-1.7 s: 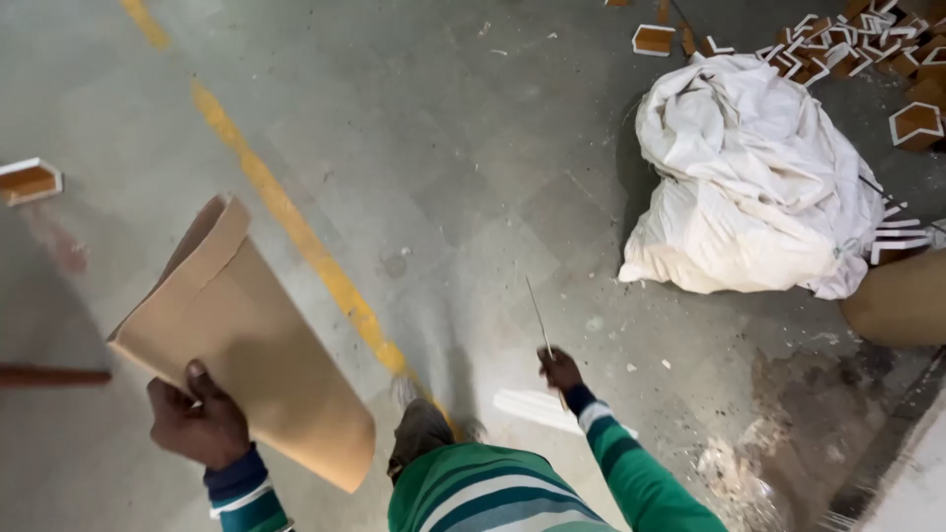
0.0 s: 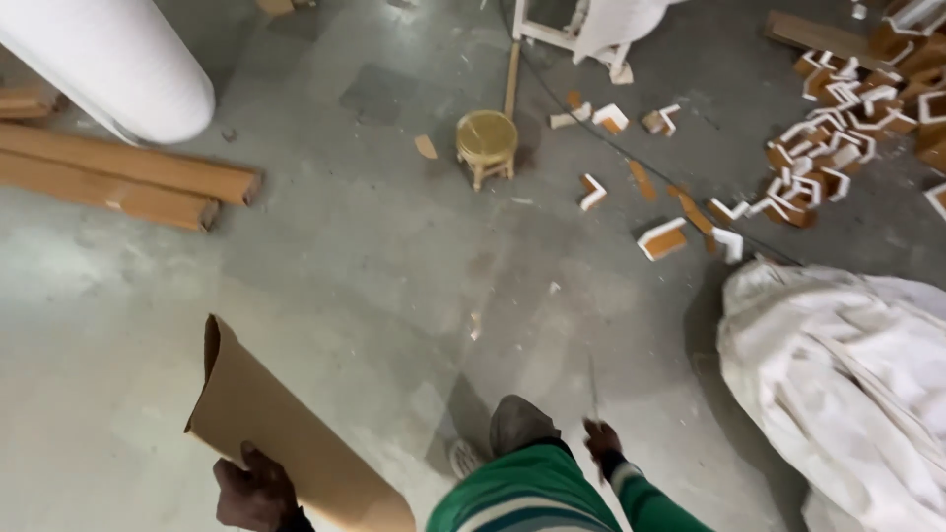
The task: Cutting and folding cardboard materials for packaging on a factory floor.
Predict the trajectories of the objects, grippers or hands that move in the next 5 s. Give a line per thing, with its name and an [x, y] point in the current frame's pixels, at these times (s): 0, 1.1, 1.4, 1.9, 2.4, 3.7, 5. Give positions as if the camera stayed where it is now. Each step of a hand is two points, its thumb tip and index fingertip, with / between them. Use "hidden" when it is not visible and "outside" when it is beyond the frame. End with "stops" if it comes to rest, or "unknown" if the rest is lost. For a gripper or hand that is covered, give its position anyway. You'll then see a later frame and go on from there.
long knife with pale handle: [594, 406] outside outside outside outside outside outside
right hand: [582, 417]/[583, 424] outside/[295, 3] outside outside outside outside outside

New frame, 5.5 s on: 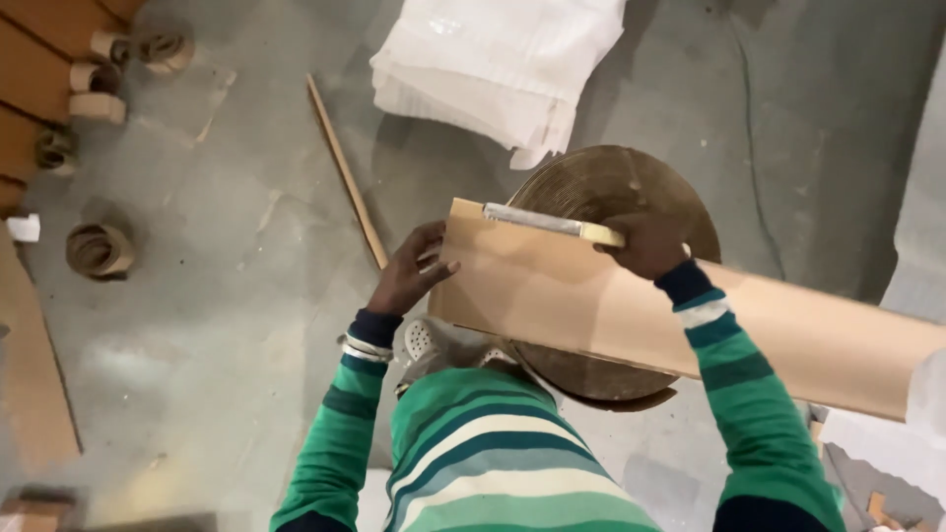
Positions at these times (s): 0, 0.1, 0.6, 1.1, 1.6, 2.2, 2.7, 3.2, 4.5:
folded corrugated cardboard sheet: [665, 313] [661, 313] [699, 318] [676, 298] [663, 272] [668, 266] [664, 282] stops
long knife with pale handle: [559, 225] [565, 241] [571, 308] [573, 229] [557, 189] [483, 210] [485, 214] [487, 209] [487, 206]
left hand: [451, 262]/[438, 222] [465, 260]/[446, 214] [462, 266]/[469, 246] [480, 246]/[477, 236] [469, 199]/[472, 199] [470, 195]/[473, 195] [476, 192]/[478, 190] [480, 191]/[477, 187] [481, 180]/[477, 179]
right hand: [596, 257]/[600, 241] [602, 259]/[602, 244] [618, 305]/[608, 274] [609, 244]/[605, 233] [577, 222]/[583, 209] [479, 247]/[492, 220] [479, 249]/[493, 226] [473, 246]/[497, 221] [470, 241]/[494, 224]

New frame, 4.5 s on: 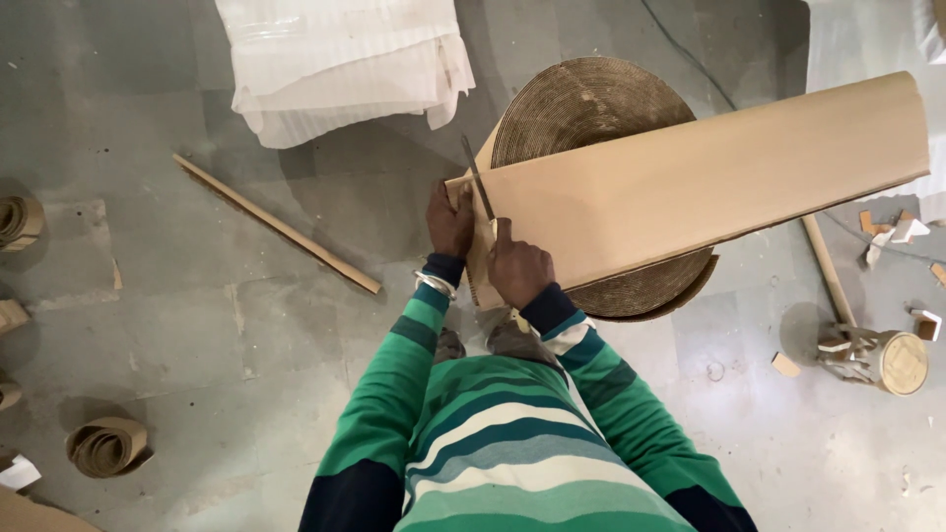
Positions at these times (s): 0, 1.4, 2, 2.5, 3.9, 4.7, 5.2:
folded corrugated cardboard sheet: [692, 185] [684, 190] [689, 188] [687, 191] [696, 199] stops
long knife with pale handle: [488, 207] [496, 209] [497, 205] [507, 204] [492, 207] [487, 217] [491, 233]
left hand: [465, 185]/[457, 184] [468, 183]/[461, 179] [471, 179]/[467, 177] [470, 179]/[464, 178] [474, 176]/[469, 177] [479, 201]/[473, 202] [478, 199]/[474, 196]
right hand: [493, 249]/[505, 219] [504, 234]/[513, 214] [499, 222]/[502, 212] [505, 226]/[513, 207] [504, 241]/[506, 205] [496, 238]/[502, 204] [498, 259]/[505, 225]

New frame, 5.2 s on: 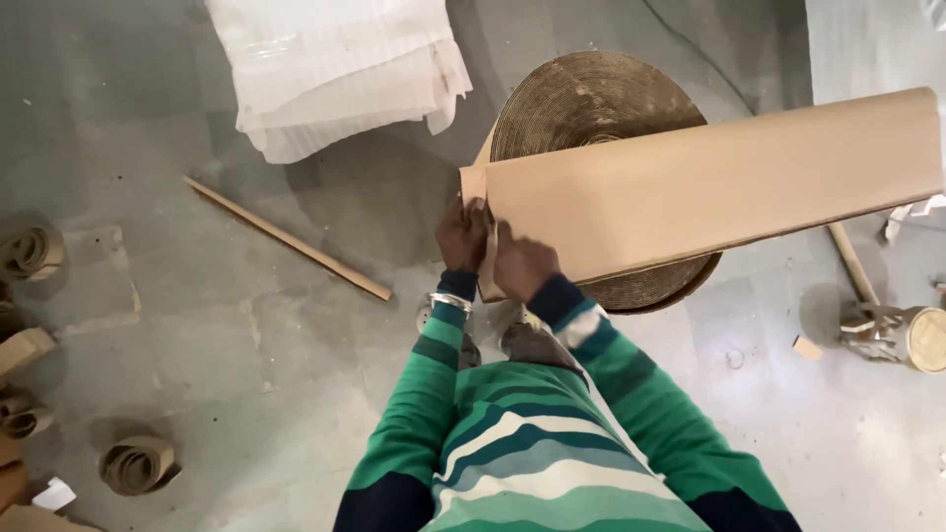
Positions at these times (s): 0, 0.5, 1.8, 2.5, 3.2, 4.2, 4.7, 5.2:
folded corrugated cardboard sheet: [702, 189] [703, 190] [710, 194] [708, 196] [706, 190] [708, 196] [705, 198] [730, 201]
long knife with pale handle: [494, 233] [499, 247] [506, 263] [504, 250] [509, 275] [506, 320] [592, 210] [577, 234]
narrow cardboard offcut strip: hidden [470, 204] [471, 207] [472, 202] [474, 200] [416, 216] hidden hidden
left hand: [478, 201]/[475, 197] [482, 222]/[474, 232] [488, 237]/[479, 238] [482, 238]/[482, 240] [482, 233]/[480, 243] [426, 238]/[423, 242] [466, 240]/[473, 227] [519, 250]/[513, 247]
right hand: [502, 259]/[507, 224] [509, 274]/[512, 236] [515, 289]/[520, 255] [514, 273]/[521, 253] [515, 304]/[524, 275] [518, 350]/[518, 304] [584, 252]/[584, 220] [578, 265]/[571, 247]

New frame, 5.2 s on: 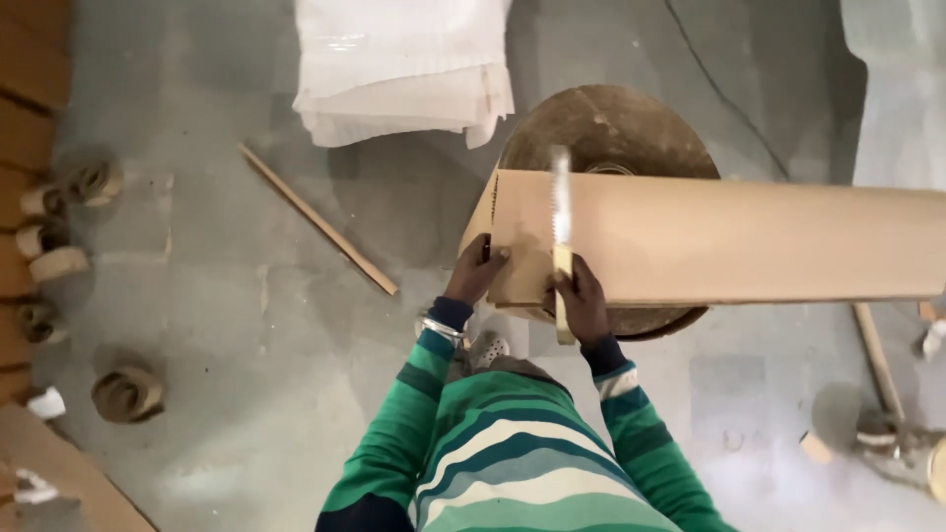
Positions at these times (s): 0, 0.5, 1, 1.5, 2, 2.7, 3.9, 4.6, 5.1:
folded corrugated cardboard sheet: [717, 241] [627, 249] [329, 198] [63, 235] outside outside outside outside outside
long knife with pale handle: [562, 244] [549, 259] [369, 255] [193, 240] [103, 124] outside outside outside outside
left hand: [506, 251]/[504, 249] [397, 323]/[406, 315] [197, 407]/[207, 387] [35, 450]/[53, 429] outside outside outside outside outside
right hand: [556, 273]/[555, 256] [547, 294]/[543, 276] [384, 295]/[381, 280] [200, 279]/[204, 261] [84, 136]/[100, 133] outside outside outside outside

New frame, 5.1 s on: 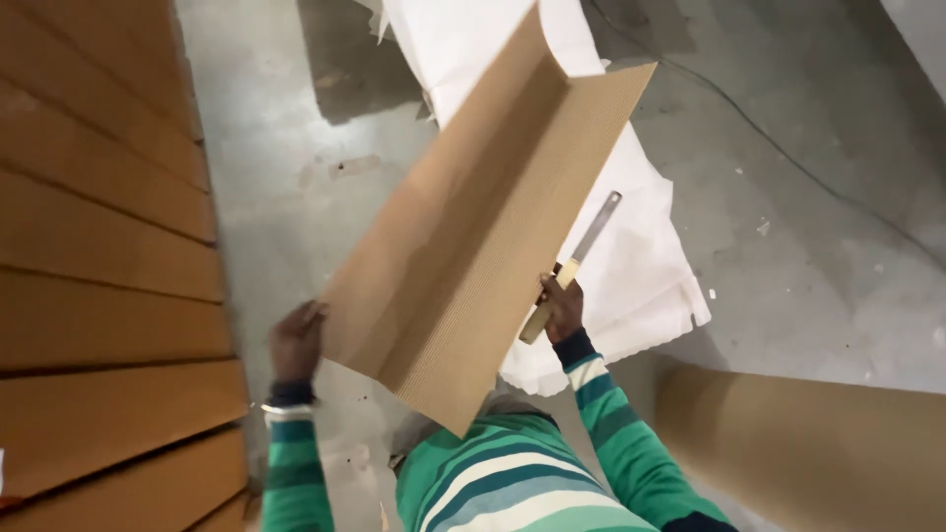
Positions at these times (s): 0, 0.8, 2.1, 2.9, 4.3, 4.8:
folded corrugated cardboard sheet: [480, 229] [532, 149] [546, 100] [541, 85] [541, 85] hidden
long knife with pale handle: [573, 266] [560, 164] [564, 169] [504, 171] [372, 275] [230, 429]
left hand: [323, 314]/[319, 303] [439, 227]/[440, 218] [402, 212]/[380, 214] [404, 234]/[396, 244] [371, 452]/[373, 457] [315, 525]/[323, 521]
right hand: [543, 277]/[544, 265] [536, 169]/[539, 164] [547, 192]/[550, 185] [502, 174]/[504, 175] [389, 286]/[385, 284] [242, 430]/[233, 433]

